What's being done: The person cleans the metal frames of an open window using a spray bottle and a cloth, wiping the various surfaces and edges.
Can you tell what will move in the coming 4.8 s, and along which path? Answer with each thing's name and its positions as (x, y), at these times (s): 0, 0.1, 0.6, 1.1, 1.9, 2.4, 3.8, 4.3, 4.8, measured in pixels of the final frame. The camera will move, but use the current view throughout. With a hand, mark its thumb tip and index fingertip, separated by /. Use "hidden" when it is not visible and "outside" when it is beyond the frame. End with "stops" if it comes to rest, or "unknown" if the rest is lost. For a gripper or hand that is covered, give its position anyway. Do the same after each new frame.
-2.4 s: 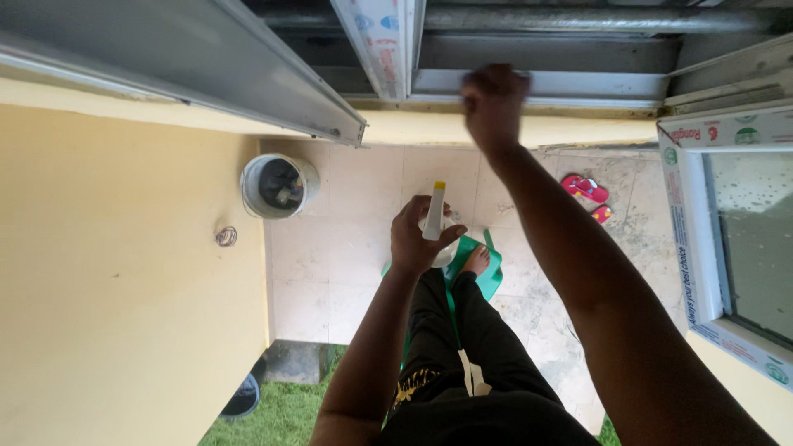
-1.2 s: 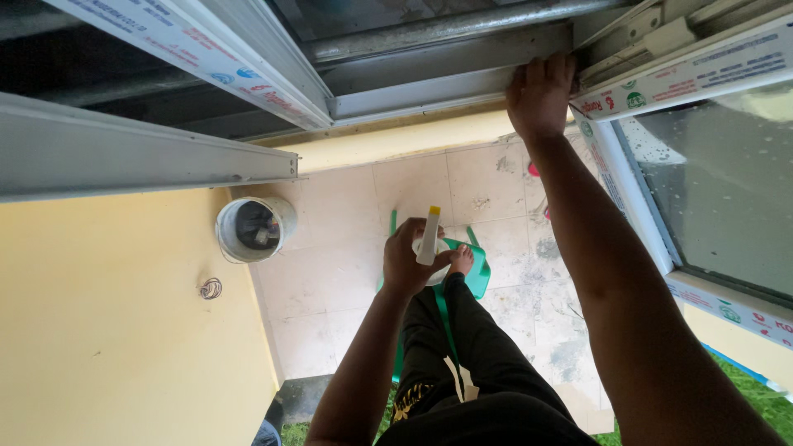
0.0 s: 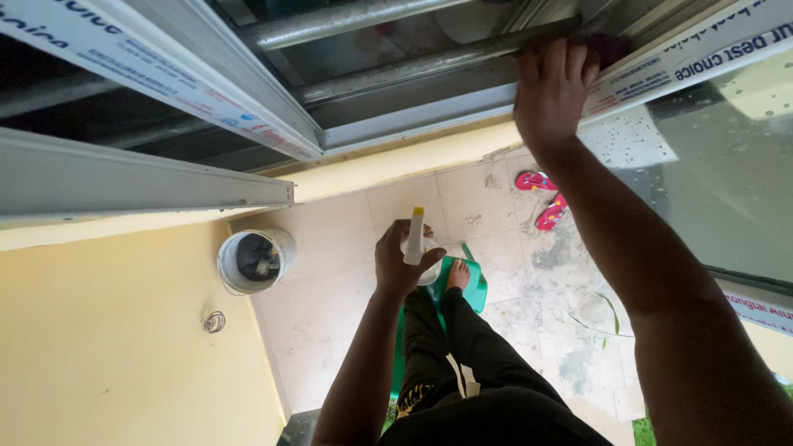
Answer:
clear spray bottle with white and yellow nozzle: (419, 251) (423, 253) (420, 256) (447, 244) (476, 230) (464, 229) (391, 256) (401, 259) (339, 276)
purple cloth: (592, 50) (560, 64) (494, 88) (473, 204) (503, 169) (503, 125) (498, 132) (484, 125) (336, 160)
left hand: (445, 251)/(422, 228) (448, 253)/(424, 229) (446, 255)/(421, 232) (474, 245)/(449, 218) (506, 238)/(479, 211) (494, 235)/(465, 208) (414, 253)/(393, 234) (426, 257)/(402, 235) (361, 269)/(337, 252)
right hand: (523, 77)/(523, 72) (515, 89)/(518, 84) (499, 109)/(487, 114) (484, 199)/(484, 188) (518, 172)/(509, 165) (510, 132)/(515, 115) (492, 137)/(496, 127) (471, 131)/(479, 107) (335, 157)/(337, 152)

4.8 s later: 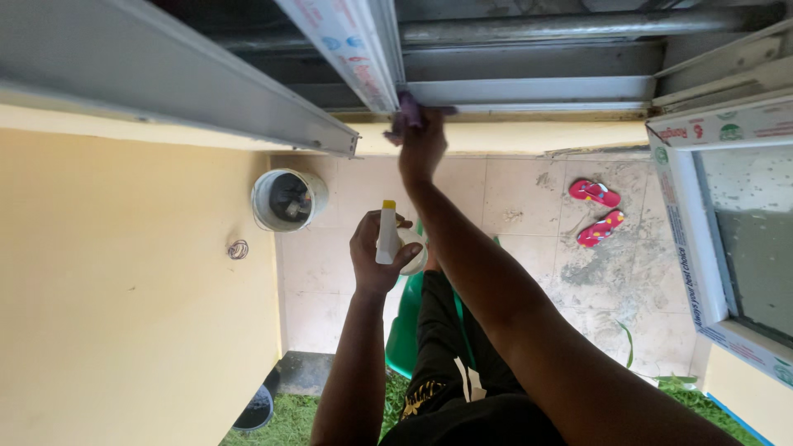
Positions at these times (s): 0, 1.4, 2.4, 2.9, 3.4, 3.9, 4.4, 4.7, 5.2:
clear spray bottle with white and yellow nozzle: (395, 245) (546, 313) outside (135, 432) (268, 317) (296, 268) (337, 290) (342, 283) (352, 277)
purple cloth: (411, 116) (615, 224) (448, 192) (393, 182) hidden outside (342, 82) outside (383, 106)
left hand: (423, 244)/(397, 218) (604, 336)/(565, 279) unknown
right hand: (412, 113)/(415, 108) (654, 226)/(614, 202) (504, 188)/(454, 130) (460, 161)/(393, 120) unknown

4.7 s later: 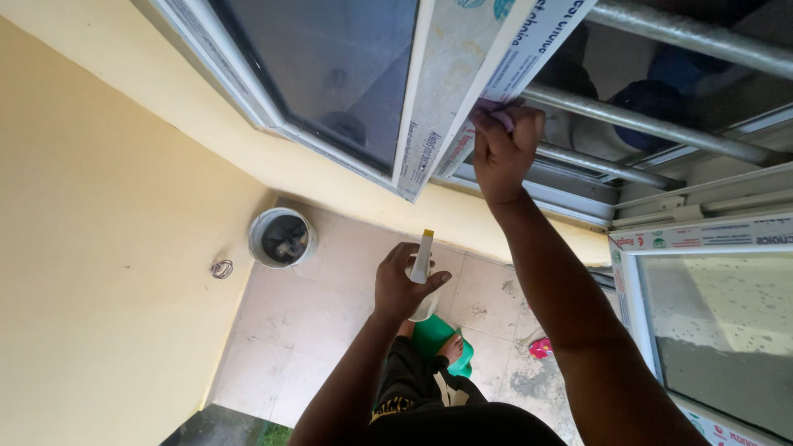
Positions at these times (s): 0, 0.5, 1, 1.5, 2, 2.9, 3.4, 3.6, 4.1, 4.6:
clear spray bottle with white and yellow nozzle: (421, 278) (419, 280) (409, 284) (417, 298) (470, 288) (577, 244) (572, 180) (589, 164) (590, 98) (635, 109)
purple cloth: (496, 115) (448, 184) (438, 188) (478, 133) (531, 134) (650, 108) (653, 24) outside outside outside
left hand: (450, 275)/(425, 251) (447, 281)/(422, 259) (436, 281)/(410, 261) (445, 292)/(417, 269) (540, 284)/(471, 226) (767, 243)/(607, 163) (754, 140)/(575, 102) outside/(629, 58) (766, 75)/(617, 10) outside
right hand: (479, 123)/(473, 117) (442, 189)/(442, 189) (446, 176)/(437, 183) (474, 130)/(491, 124) (538, 138)/(556, 131) (613, 170)/(655, 115) (592, 101)/(640, 64) (590, 68)/(603, 30) (574, 17)/(589, 1) outside

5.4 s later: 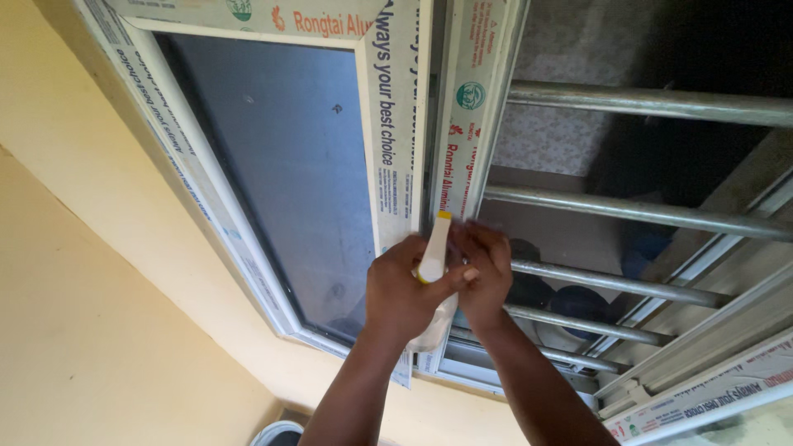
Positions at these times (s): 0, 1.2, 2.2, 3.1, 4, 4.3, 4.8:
clear spray bottle with white and yellow nozzle: (432, 285) (444, 272) (448, 209) (437, 123) (417, 134) (407, 145) (407, 282)
purple cloth: (461, 239) (473, 220) (491, 188) (483, 79) (457, 41) outside (451, 172)
left hand: (478, 272)/(439, 262) (486, 249)/(451, 236) (501, 163)/(450, 164) (468, 21)/(447, 93) (458, 34)/(432, 84) (443, 51)/(421, 82) (435, 234)/(420, 225)
right hand: (448, 243)/(453, 226) (459, 237)/(488, 216) (466, 214)/(470, 201) (479, 101)/(473, 75) (461, 92)/(450, 58) (470, 4)/outside (450, 197)/(442, 174)

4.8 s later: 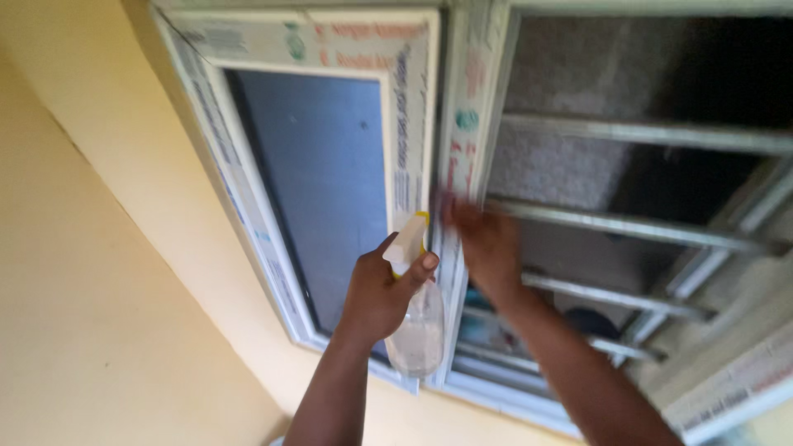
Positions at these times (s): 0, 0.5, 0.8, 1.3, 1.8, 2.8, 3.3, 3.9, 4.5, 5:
clear spray bottle with white and yellow nozzle: (414, 299) (429, 354) (437, 371) (418, 405) (420, 418) outside outside outside outside outside
purple cloth: (454, 208) (478, 182) (461, 292) (456, 326) (443, 341) (432, 398) (428, 393) outside (478, 445) outside
left hand: (437, 255)/(426, 252) (446, 314)/(437, 305) (453, 332)/(444, 326) (424, 371)/(419, 358) (428, 392)/(419, 392) outside/(393, 445) outside outside outside outside
right hand: (453, 230)/(446, 210) (480, 196)/(484, 181) (469, 302)/(467, 282) (457, 333)/(457, 316) (443, 346)/(452, 329) (432, 397)/(440, 394) (427, 401)/(429, 395) outside outside outside

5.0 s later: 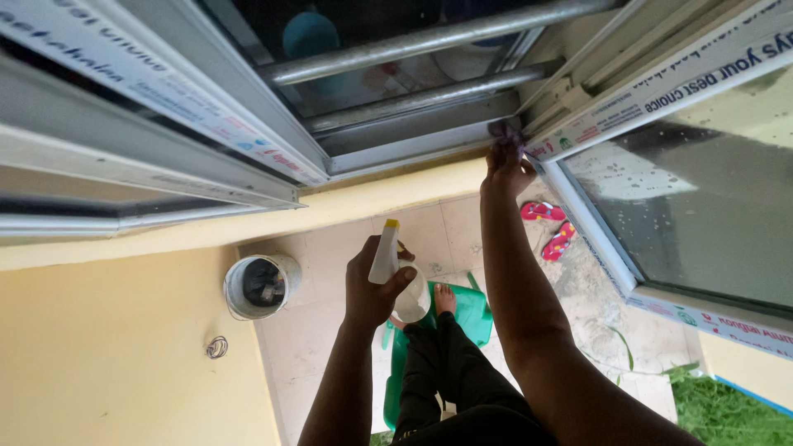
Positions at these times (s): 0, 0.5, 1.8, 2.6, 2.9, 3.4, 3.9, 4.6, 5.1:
clear spray bottle with white and yellow nozzle: (399, 275) (415, 265) (395, 255) (404, 263) (395, 260) (369, 263) (369, 265) (502, 296) (564, 373)
purple cloth: (506, 134) (456, 151) hidden hidden (475, 104) (434, 120) (380, 140) (530, 242) (558, 299)
left hand: (417, 267)/(400, 246) (431, 257)/(416, 237) (413, 251)/(397, 229) (422, 258)/(406, 235) (411, 254)/(395, 232) (385, 255)/(371, 233) (380, 258)/(365, 238) (529, 309)/(513, 275) (596, 394)/(583, 352)
right hand: (513, 138)/(517, 144) (461, 160)/(468, 150) (475, 101)/(488, 82) (473, 107)/(476, 89) (443, 102)/(452, 103) (445, 102)/(453, 95) (395, 135)/(389, 129) (557, 240)/(530, 218) (591, 301)/(558, 272)

